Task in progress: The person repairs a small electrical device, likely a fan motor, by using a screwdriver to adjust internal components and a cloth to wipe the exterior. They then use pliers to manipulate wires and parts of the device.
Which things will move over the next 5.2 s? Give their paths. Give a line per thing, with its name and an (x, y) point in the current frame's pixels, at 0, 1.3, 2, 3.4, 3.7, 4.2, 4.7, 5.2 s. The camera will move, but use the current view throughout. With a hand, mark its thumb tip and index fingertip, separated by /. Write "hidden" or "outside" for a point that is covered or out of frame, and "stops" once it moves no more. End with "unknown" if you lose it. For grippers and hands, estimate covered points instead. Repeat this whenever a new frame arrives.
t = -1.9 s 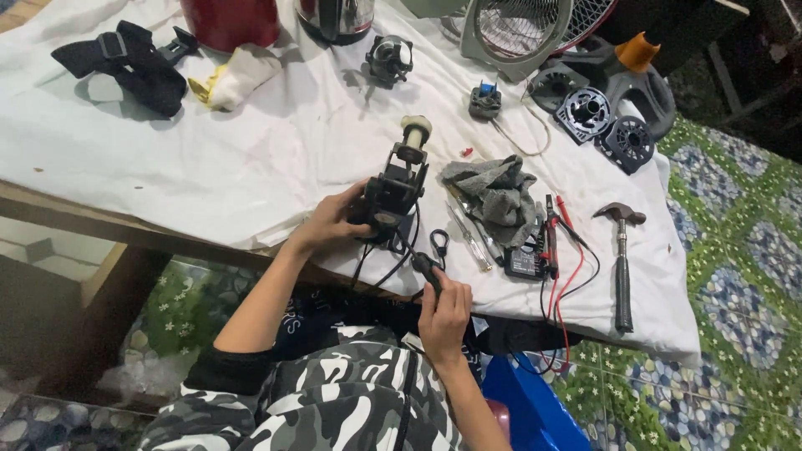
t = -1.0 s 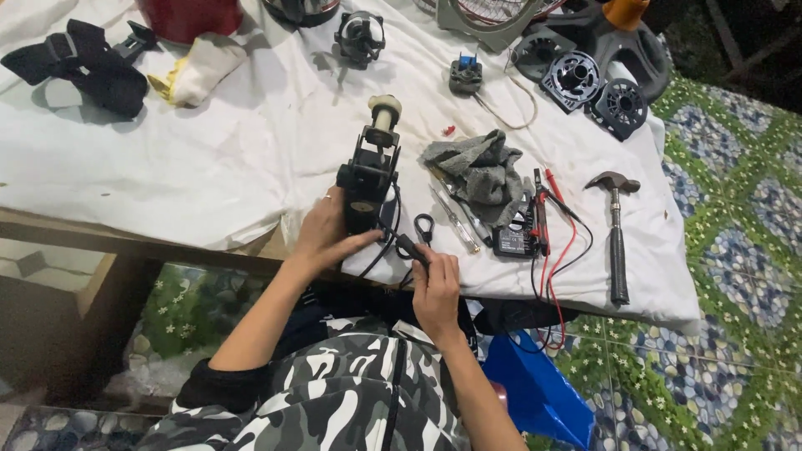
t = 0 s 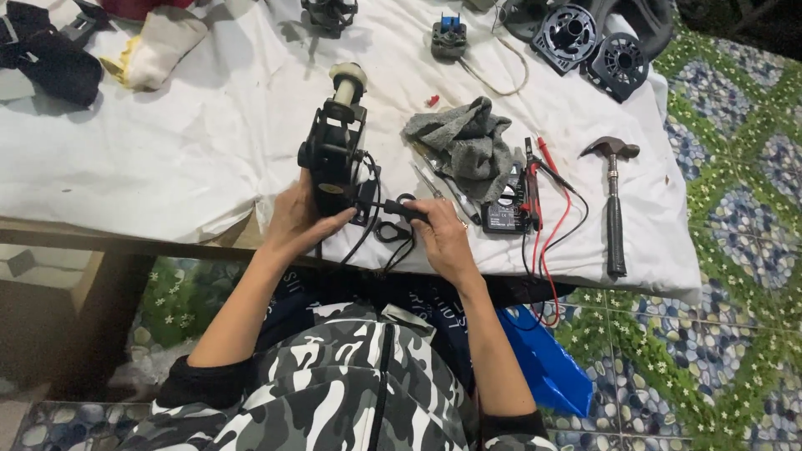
black-handled screwdriver: (396, 208) (388, 201) (407, 187) (423, 190) stops
right hand: (414, 219)/(407, 207) (398, 208)/(403, 199) (410, 199)/(411, 185) (394, 197)/(403, 189) (394, 197)/(401, 187) (397, 188)/(406, 184) (392, 191)/(403, 184) (389, 189)/(402, 179)

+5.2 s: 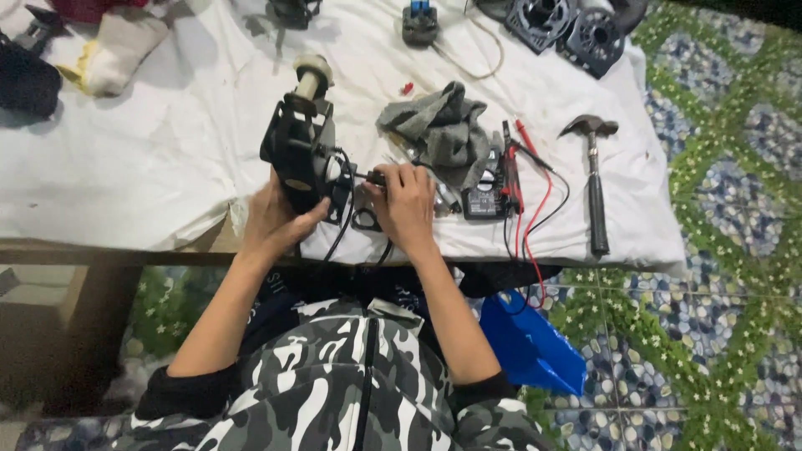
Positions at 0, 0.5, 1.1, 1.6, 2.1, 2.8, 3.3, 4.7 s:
black motor device with cream spindle: (302, 147) (309, 149) (312, 145) (313, 145) (313, 144) (314, 146) (285, 104) (313, 122)
black-handled screwdriver: (373, 178) (373, 171) (359, 188) stops
left hand: (334, 199)/(298, 175) (339, 199)/(304, 165) (331, 201)/(302, 157) (332, 200)/(306, 162) (328, 203)/(303, 160) (340, 194)/(304, 156) (311, 169)/(284, 97) (324, 168)/(301, 118)
right hand: (366, 182)/(379, 172) (385, 176)/(391, 165) (337, 178)/(336, 159) (335, 158)/(334, 160) (346, 157)/(350, 165) (350, 168)/(352, 153) (372, 160)/(379, 150) (309, 156)/(321, 165)

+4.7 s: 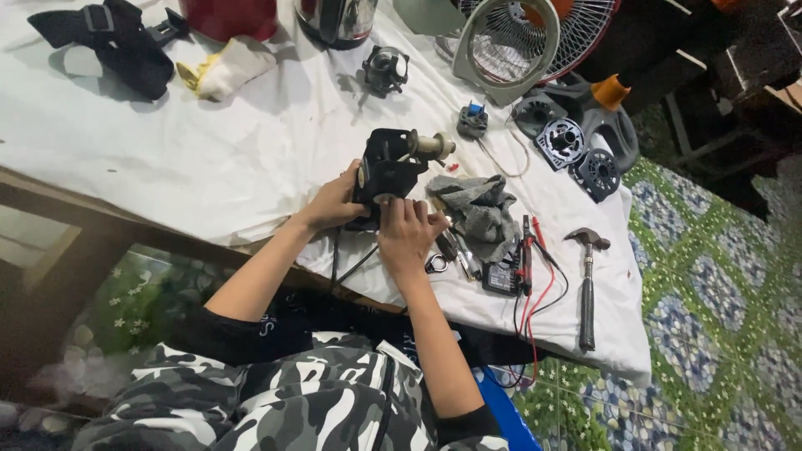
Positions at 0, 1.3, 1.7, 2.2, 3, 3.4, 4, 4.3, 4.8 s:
black motor device with cream spindle: (387, 175) (383, 177) (365, 160) (365, 160) (364, 165) (369, 159) stops
gray cloth: (479, 210) (479, 210) (479, 210) (479, 210) (522, 198) (593, 307) (439, 291) (455, 275) (415, 267)
looped black power cord: (435, 264) (435, 264) (435, 264) (407, 299) hidden hidden hidden hidden hidden
left hand: (381, 213)/(375, 168) (378, 210)/(364, 177) (359, 199)/(340, 172) (362, 201)/(335, 171) (369, 207)/(335, 163) (511, 343)/(513, 278) (444, 244)/(458, 235) (440, 236)/(450, 234) (380, 208)/(338, 163)
right hand: (383, 201)/(388, 212) (442, 245)/(446, 235) (451, 252)/(456, 241) (402, 305)/(409, 288) (563, 206)/(577, 194) (624, 249)/(661, 240) (504, 335)/(485, 297) (532, 356)/(473, 314) (457, 235)/(459, 239)

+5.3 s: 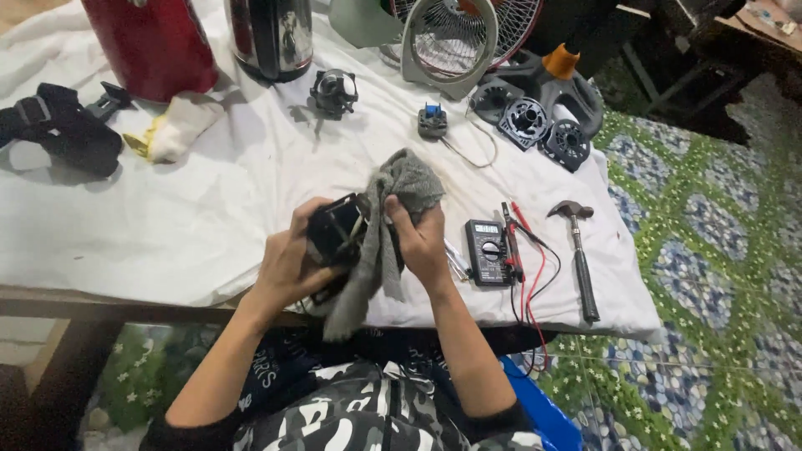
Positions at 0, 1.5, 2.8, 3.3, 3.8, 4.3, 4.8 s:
black motor device with cream spindle: (336, 233) (304, 278) (327, 286) (319, 282) (243, 234) (271, 243) (335, 217)
gray cloth: (388, 223) (371, 292) (440, 295) (467, 278) (510, 272) (578, 258) (503, 192)
left hand: (346, 273)/(325, 204) (283, 265)/(300, 242) (306, 276)/(325, 250) (313, 275)/(305, 232) (262, 252)/(206, 186) (263, 244)/(242, 183) (348, 212)/(333, 162)
right hand: (390, 196)/(386, 190) (353, 332)/(362, 316) (458, 304)/(471, 278) (509, 285)/(499, 250) (556, 283)/(552, 255) (651, 280)/(641, 235) (500, 203)/(514, 215)

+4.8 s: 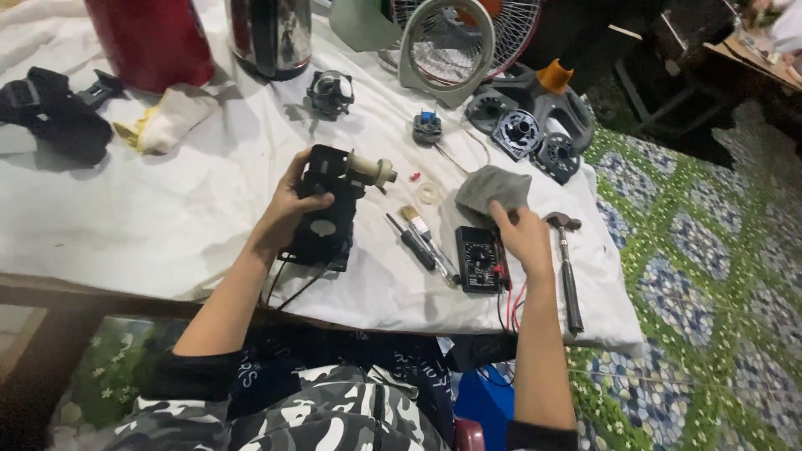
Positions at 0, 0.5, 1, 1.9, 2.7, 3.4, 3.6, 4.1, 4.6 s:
black motor device with cream spindle: (323, 207) (321, 216) (327, 215) (318, 213) (325, 216) (321, 215) (315, 216) (308, 218) (308, 218)
gray cloth: (493, 192) (488, 212) stops
red and black pliers: (500, 261) (500, 261) (500, 261) (500, 261) (497, 259) (533, 253) (579, 273) (452, 302) (406, 328)
left hand: (336, 203)/(323, 151) (329, 228)/(317, 171) (328, 224)/(316, 169) (324, 216)/(301, 169) (318, 213)/(308, 176) (328, 220)/(306, 169) (323, 234)/(304, 165) (414, 325)/(422, 290) (389, 324)/(401, 311)
right hand: (489, 202)/(502, 215) (372, 226)/(383, 202) (369, 213)/(366, 206) (506, 282)/(510, 273) (501, 259)/(503, 257) (551, 254)/(553, 248) (609, 283)/(610, 275) (482, 347)/(481, 326) (418, 364)/(399, 366)

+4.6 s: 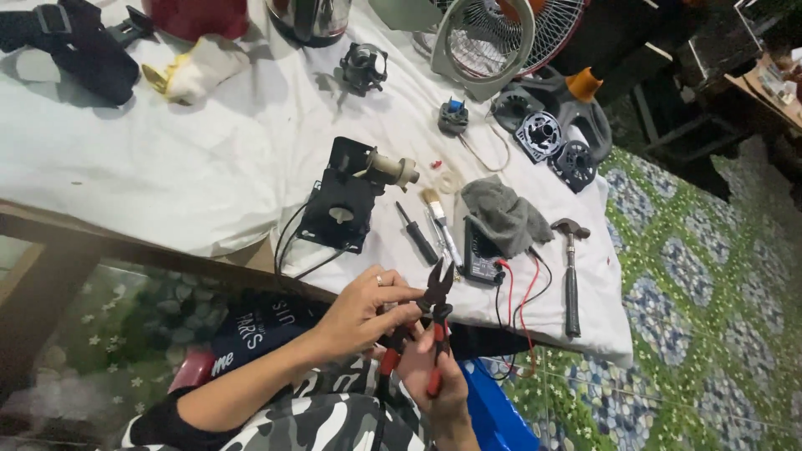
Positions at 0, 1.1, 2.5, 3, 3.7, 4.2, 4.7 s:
black motor device with cream spindle: (346, 195) (363, 203) (364, 203) (371, 208) (374, 204) (366, 208) (368, 210)
red and black pliers: (429, 316) (396, 231) (396, 248) (401, 238) (386, 236) (387, 230) (388, 229)
left hand: (414, 310)/(424, 298) (397, 159)/(385, 161) (382, 147)/(378, 145) (383, 157)/(382, 146) (379, 158)/(370, 146) (381, 158)/(369, 148) (385, 161)/(374, 149)
right hand: (439, 352)/(419, 351) (392, 244)/(380, 255) (389, 281)/(385, 273) (381, 260)/(379, 247) (382, 231)/(366, 223) (376, 228)/(372, 223) (367, 229)/(363, 242)

